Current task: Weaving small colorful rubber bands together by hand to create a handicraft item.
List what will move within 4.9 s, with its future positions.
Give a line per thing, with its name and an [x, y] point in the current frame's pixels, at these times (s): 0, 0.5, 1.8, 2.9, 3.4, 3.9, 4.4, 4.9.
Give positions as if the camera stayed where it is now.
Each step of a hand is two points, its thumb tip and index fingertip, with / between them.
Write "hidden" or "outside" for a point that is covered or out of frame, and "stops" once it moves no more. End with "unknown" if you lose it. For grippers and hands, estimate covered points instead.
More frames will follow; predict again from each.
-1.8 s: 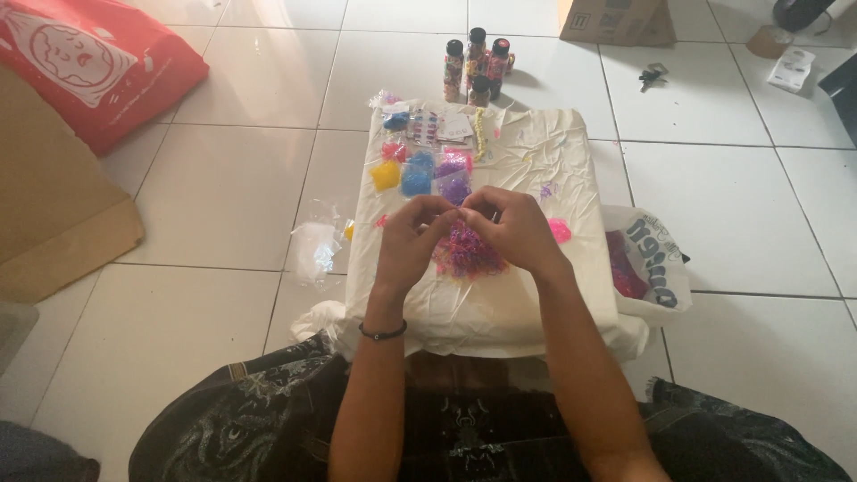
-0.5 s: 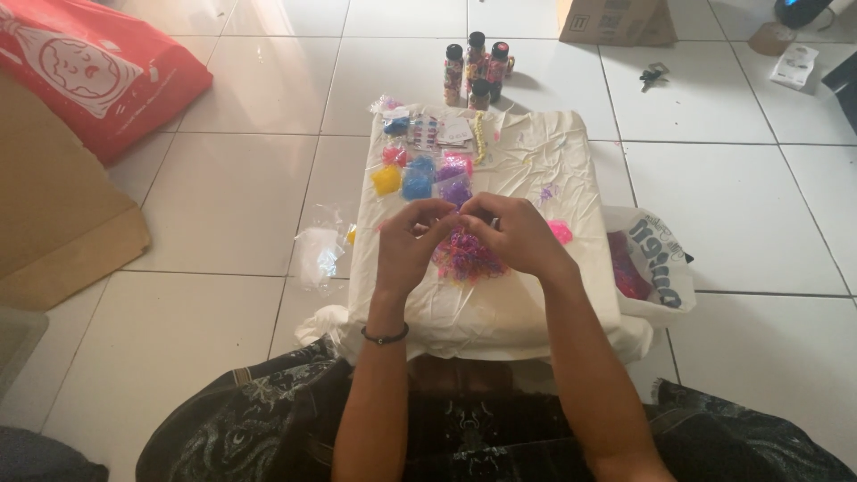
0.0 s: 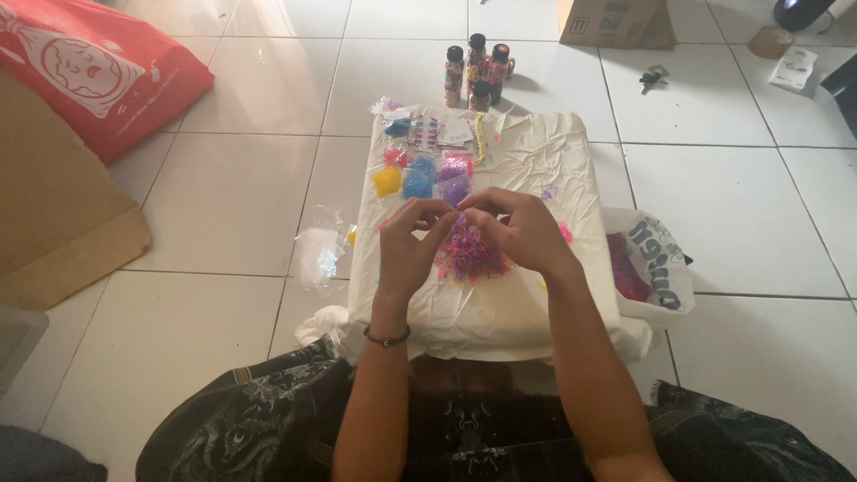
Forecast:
small purple rubber band: [457, 209] [458, 215] [466, 209] [466, 206] [458, 211] [560, 189] hidden hidden
left hand: [459, 216]/[452, 211] [460, 223]/[459, 220] [462, 216]/[457, 212] [468, 218]/[465, 210] [455, 216]/[460, 218] [457, 224]/[455, 217] [454, 251]/[450, 241] [471, 229]/[470, 228]
right hand: [472, 219]/[464, 210] [465, 223]/[462, 216] [474, 215]/[475, 214] [472, 209]/[472, 203] [464, 210]/[462, 206] [564, 186]/[562, 185] [537, 186]/[535, 183] [506, 223]/[503, 222]

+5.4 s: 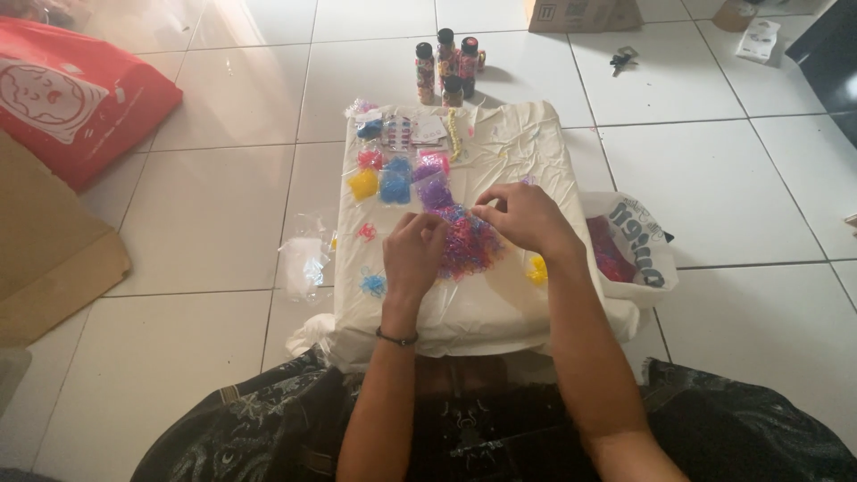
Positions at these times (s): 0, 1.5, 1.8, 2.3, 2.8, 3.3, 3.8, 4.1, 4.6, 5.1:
small purple rubber band: hidden [442, 216] [452, 211] [454, 212] [501, 185] [529, 182] hidden hidden hidden hidden
left hand: [443, 225]/[445, 223] [444, 224]/[445, 224] [441, 226]/[441, 223] [457, 223]/[451, 218] [450, 231]/[442, 231] [431, 228]/[424, 225] [438, 236]/[436, 231] [439, 229]/[441, 219] stops
right hand: [481, 211]/[476, 207] [454, 223]/[445, 214] [466, 215]/[460, 209] [463, 218]/[458, 212] [505, 189]/[503, 183] [534, 188]/[532, 173] [494, 181]/[491, 170] [483, 198]/[481, 186] [478, 203]/[475, 189] [457, 220]/[450, 215]

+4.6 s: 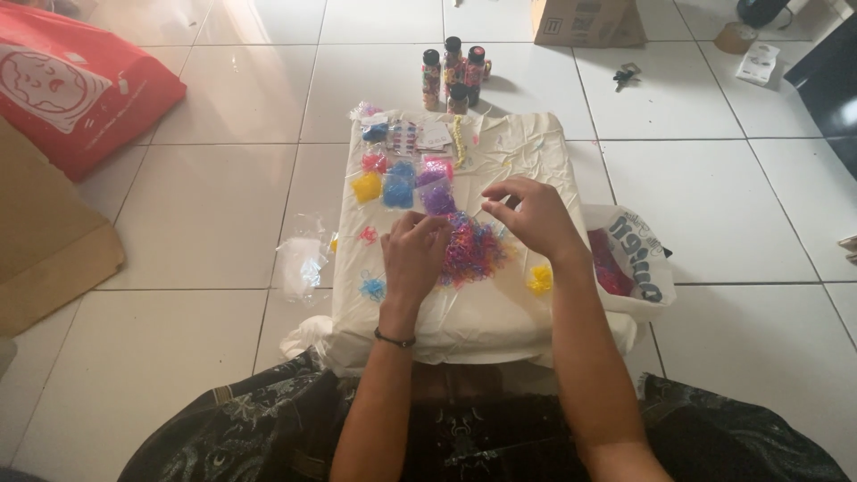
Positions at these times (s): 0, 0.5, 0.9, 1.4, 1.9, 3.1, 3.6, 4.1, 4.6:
small purple rubber band: hidden [458, 220] [539, 187] hidden hidden hidden hidden hidden hidden
small purple rubber band: hidden hidden hidden hidden hidden [459, 234] [462, 232] [548, 189] hidden
left hand: [448, 226]/[451, 226] [455, 223]/[453, 221] [442, 233]/[443, 228] [450, 250]/[449, 245] [443, 237]/[441, 232] [460, 234]/[457, 235] [460, 239]/[458, 239] [455, 237]/[456, 232] [445, 254]/[442, 240]
right hand: [487, 209]/[485, 195] [467, 225]/[460, 220] [546, 186]/[547, 183] [517, 199]/[512, 188] [467, 227]/[460, 217] [469, 236]/[467, 234] [470, 232]/[469, 230] [554, 193]/[554, 189] [518, 217]/[514, 208]

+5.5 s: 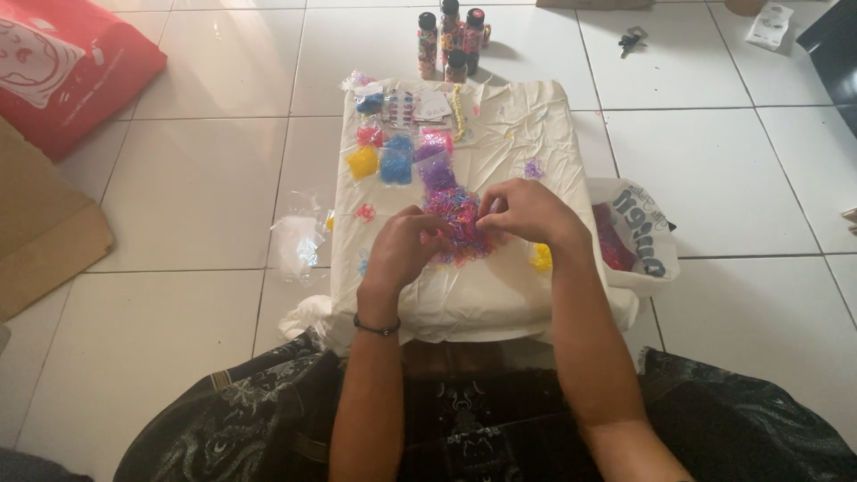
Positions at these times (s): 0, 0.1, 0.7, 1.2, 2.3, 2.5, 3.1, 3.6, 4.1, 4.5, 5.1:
left hand: [447, 245]/[453, 236] [447, 246]/[453, 236] [446, 227]/[445, 220] [459, 215]/[452, 211] [428, 250]/[425, 249] [440, 237]/[439, 233] [444, 221]/[440, 219] [441, 221]/[435, 217] [440, 218]/[431, 217] [450, 212]/[445, 210] [458, 210]/[450, 208]
right hand: [482, 223]/[481, 221] [481, 225]/[480, 220] [478, 224]/[472, 216] [466, 212]/[458, 209] [488, 195]/[481, 194] [475, 212]/[465, 209] [465, 221]/[462, 218] [447, 225]/[442, 218] [468, 215]/[463, 211] [455, 207]/[451, 200] [467, 200]/[462, 196]

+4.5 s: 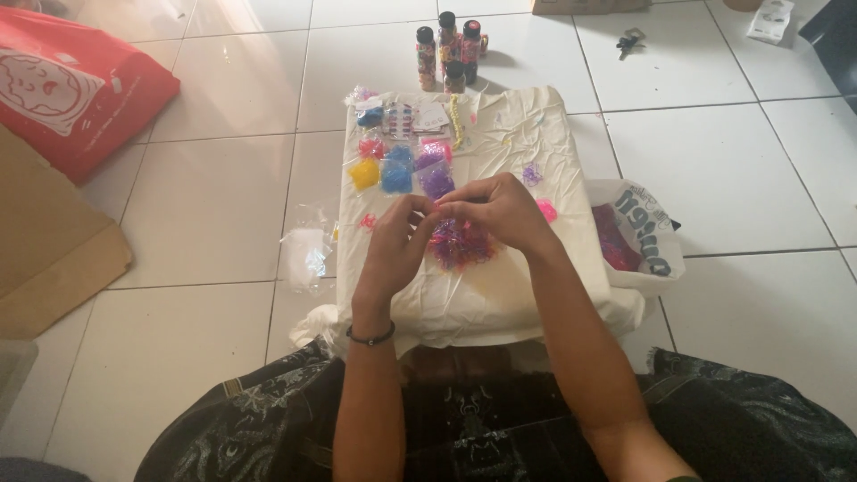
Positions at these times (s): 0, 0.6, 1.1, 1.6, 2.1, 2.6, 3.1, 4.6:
small pink rubber band: [438, 206] [448, 205] [451, 214] [446, 203] [529, 207] [548, 204] hidden hidden
left hand: [440, 217]/[436, 216] [447, 216]/[440, 214] [449, 217]/[445, 215] [439, 216]/[445, 211] [432, 223]/[433, 205] [434, 223]/[432, 216] [432, 226]/[431, 220] [436, 242]/[434, 237]
right hand: [446, 213]/[442, 206] [457, 205]/[453, 202] [461, 222]/[459, 218] [449, 213]/[451, 209] [529, 207]/[537, 210] [560, 205]/[563, 209] [555, 195]/[541, 195] [504, 206]/[493, 194]

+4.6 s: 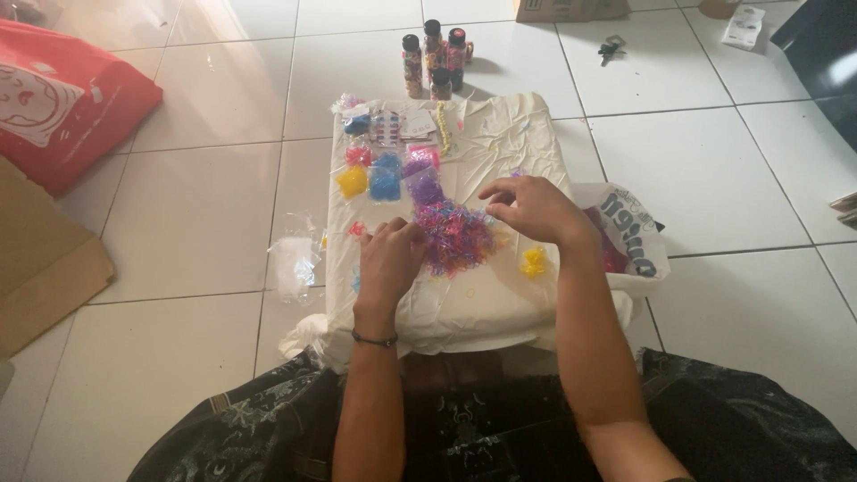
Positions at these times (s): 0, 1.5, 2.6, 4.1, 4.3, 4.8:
left hand: [426, 246]/[424, 241] [423, 239]/[420, 232] [424, 224]/[425, 222] [417, 256]/[421, 245] [418, 247]/[420, 236] [422, 246]/[423, 235]
right hand: [493, 210]/[482, 198] [453, 230]/[452, 225] [439, 230]/[430, 221] [456, 220]/[446, 221] stops

